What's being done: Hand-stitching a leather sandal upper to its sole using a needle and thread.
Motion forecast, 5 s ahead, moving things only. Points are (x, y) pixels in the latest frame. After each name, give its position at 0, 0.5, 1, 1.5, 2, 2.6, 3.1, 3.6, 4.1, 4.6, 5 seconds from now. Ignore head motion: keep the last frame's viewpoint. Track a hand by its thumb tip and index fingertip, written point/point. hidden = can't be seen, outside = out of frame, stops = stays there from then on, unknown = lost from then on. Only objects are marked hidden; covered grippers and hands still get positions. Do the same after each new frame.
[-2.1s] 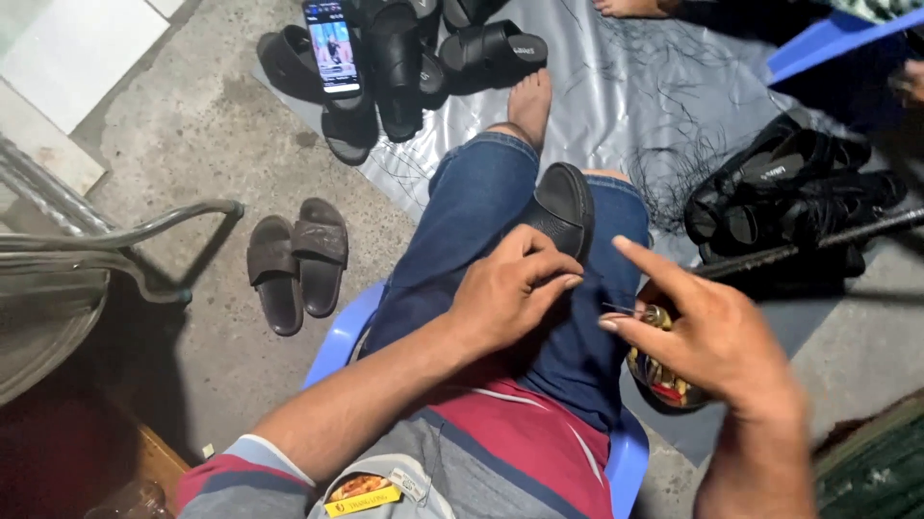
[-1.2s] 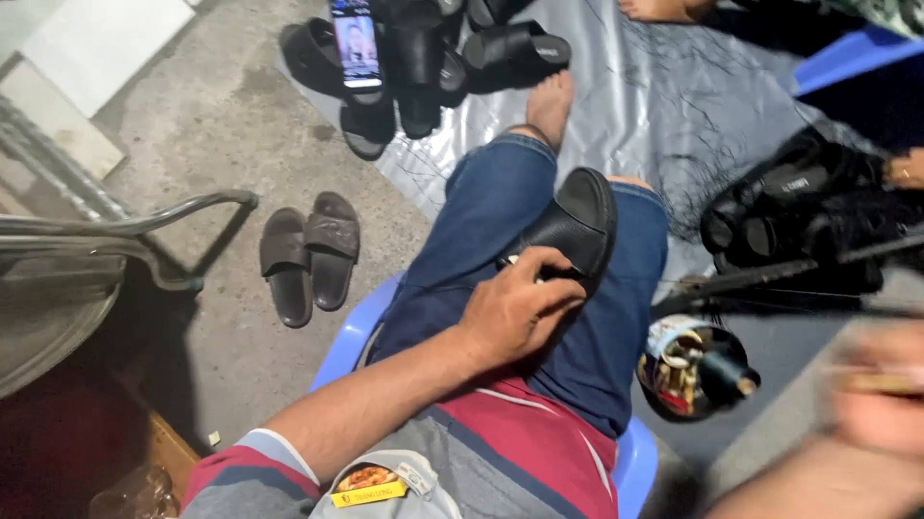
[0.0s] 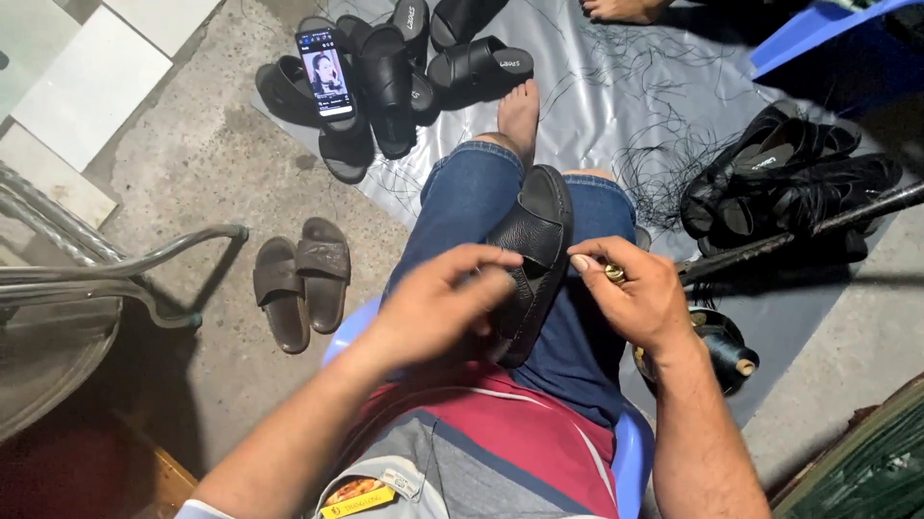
black leather sandal: (531, 252) (530, 256) (526, 267) (526, 267) (531, 255) (525, 270) (531, 277) (548, 267) (534, 262) stops
brass-handled stitching awl: (612, 271) (617, 284) (615, 260) (624, 329) (526, 344) (538, 364) (564, 363) (567, 315) (570, 266) hidden hidden
black stitching thread: (557, 259) (552, 270) (566, 257) (413, 278) hidden hidden hidden hidden hidden hidden hidden
left hand: (486, 260)/(519, 270) (530, 283)/(526, 265) (420, 268)/(431, 283) (306, 255)/(310, 277) (503, 309)/(500, 247) (494, 347)/(482, 270) (509, 331)/(508, 259) (562, 304)/(566, 215) (549, 294)/(553, 207) stops
right hand: (578, 262)/(571, 254) (578, 266)/(568, 257) (582, 257)/(577, 248) (578, 331)/(575, 296) (500, 350)/(561, 275) (505, 366)/(575, 291) (523, 364)/(577, 276) (628, 302)/(610, 260) (597, 289)/(567, 262) (602, 284)/(567, 258) (610, 286)/(570, 260)

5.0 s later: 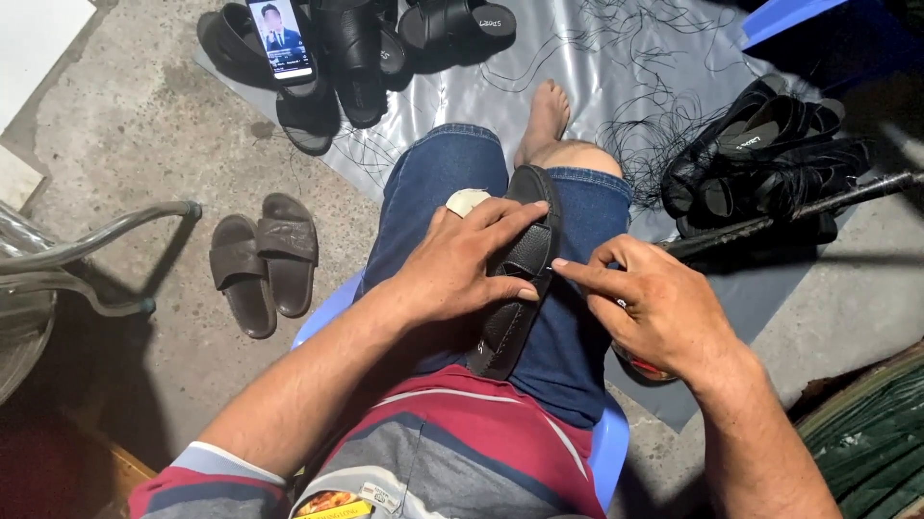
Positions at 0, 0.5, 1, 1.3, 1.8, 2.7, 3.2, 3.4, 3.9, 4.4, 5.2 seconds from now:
black leather sandal: (521, 267) (523, 267) (527, 266) (528, 263) (529, 261) (528, 260) (518, 263) (517, 265) (521, 250) (528, 246) (532, 249)
black stitching thread: hidden hidden hidden hidden hidden hidden (499, 302) (494, 299) (555, 284) (563, 273) (546, 273)
left hand: (535, 298)/(543, 207) (533, 294)/(547, 206) (544, 295)/(555, 210) (552, 295)/(556, 208) (547, 297)/(555, 209) (541, 304)/(551, 217) (487, 339)/(481, 302) (470, 318)/(480, 305) (523, 318)/(532, 312) (547, 299)/(559, 287) (533, 281)/(517, 255)
right hand: (598, 293)/(557, 265) (587, 295)/(558, 264) (588, 305)/(566, 268) (588, 299)/(565, 266) (586, 282)/(562, 264) (572, 280)/(564, 264) (579, 277)/(570, 268) (582, 282)/(571, 269) (581, 283)/(565, 263) (585, 283)/(566, 263) (577, 274)/(578, 268)

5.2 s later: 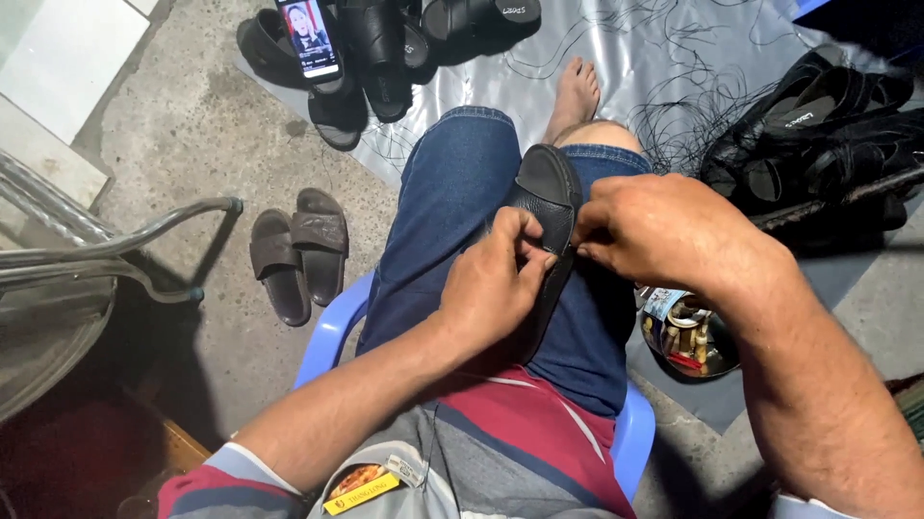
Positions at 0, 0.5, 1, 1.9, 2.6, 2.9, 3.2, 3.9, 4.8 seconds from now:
black leather sandal: (543, 231) (535, 231) (534, 232) (525, 249) (526, 243) (528, 245) (538, 245) (538, 242) (539, 214)
black stitching thread: (556, 254) (554, 259) (541, 255) (509, 267) (560, 282) (544, 259) (542, 256) (549, 257) (576, 272)
left hand: (542, 262)/(526, 236) (532, 276)/(532, 256) (534, 263)/(518, 246) (482, 279)/(483, 268) (530, 332)/(538, 330) (521, 274)/(532, 265) (524, 265)/(511, 237) (521, 265)/(531, 245) (554, 267)/(564, 260)
right hand: (588, 254)/(590, 249) (584, 259)/(579, 242) (573, 253)/(576, 245) (577, 261)/(587, 248) (578, 258)/(592, 249) (582, 266)/(586, 250) (581, 258)/(582, 246) (578, 271)/(573, 253) (585, 306)/(595, 216)

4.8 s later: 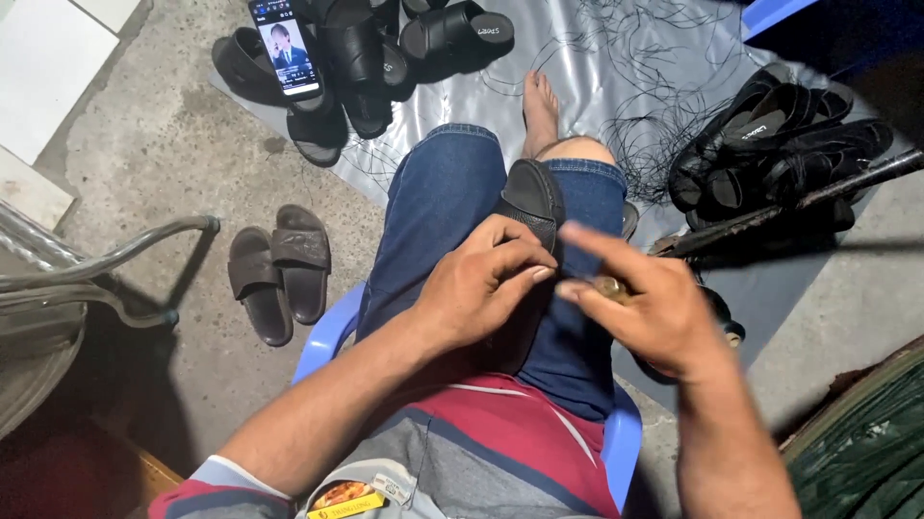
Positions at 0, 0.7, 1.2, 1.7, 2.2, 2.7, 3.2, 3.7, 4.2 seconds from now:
black leather sandal: (527, 223) (524, 241) (525, 246) (519, 238) (517, 260) (515, 262) (508, 269) (511, 266) (553, 281)
brass-handled stitching awl: (609, 287) (695, 267) (632, 292) (614, 261) (608, 278) (603, 281) (614, 301) (584, 314) (632, 308)
black stitching thread: (566, 278) (587, 288) (575, 276) (566, 247) (551, 262) (544, 263) (408, 288) hidden hidden
left hand: (545, 274)/(554, 267) (524, 293)/(533, 284) (515, 292)/(523, 263) (501, 388)/(527, 399) (516, 290)/(493, 255) (489, 273)/(495, 255) (337, 285)/(357, 294) (462, 287)/(464, 223) (529, 252)/(536, 202)
right hand: (575, 310)/(581, 224) (631, 287)/(626, 274) (608, 272)/(616, 239) (577, 247)/(575, 238) (570, 258)/(562, 252) (561, 262)/(557, 256) (580, 274)/(591, 250) (562, 298)/(583, 256) (602, 297)/(627, 254)

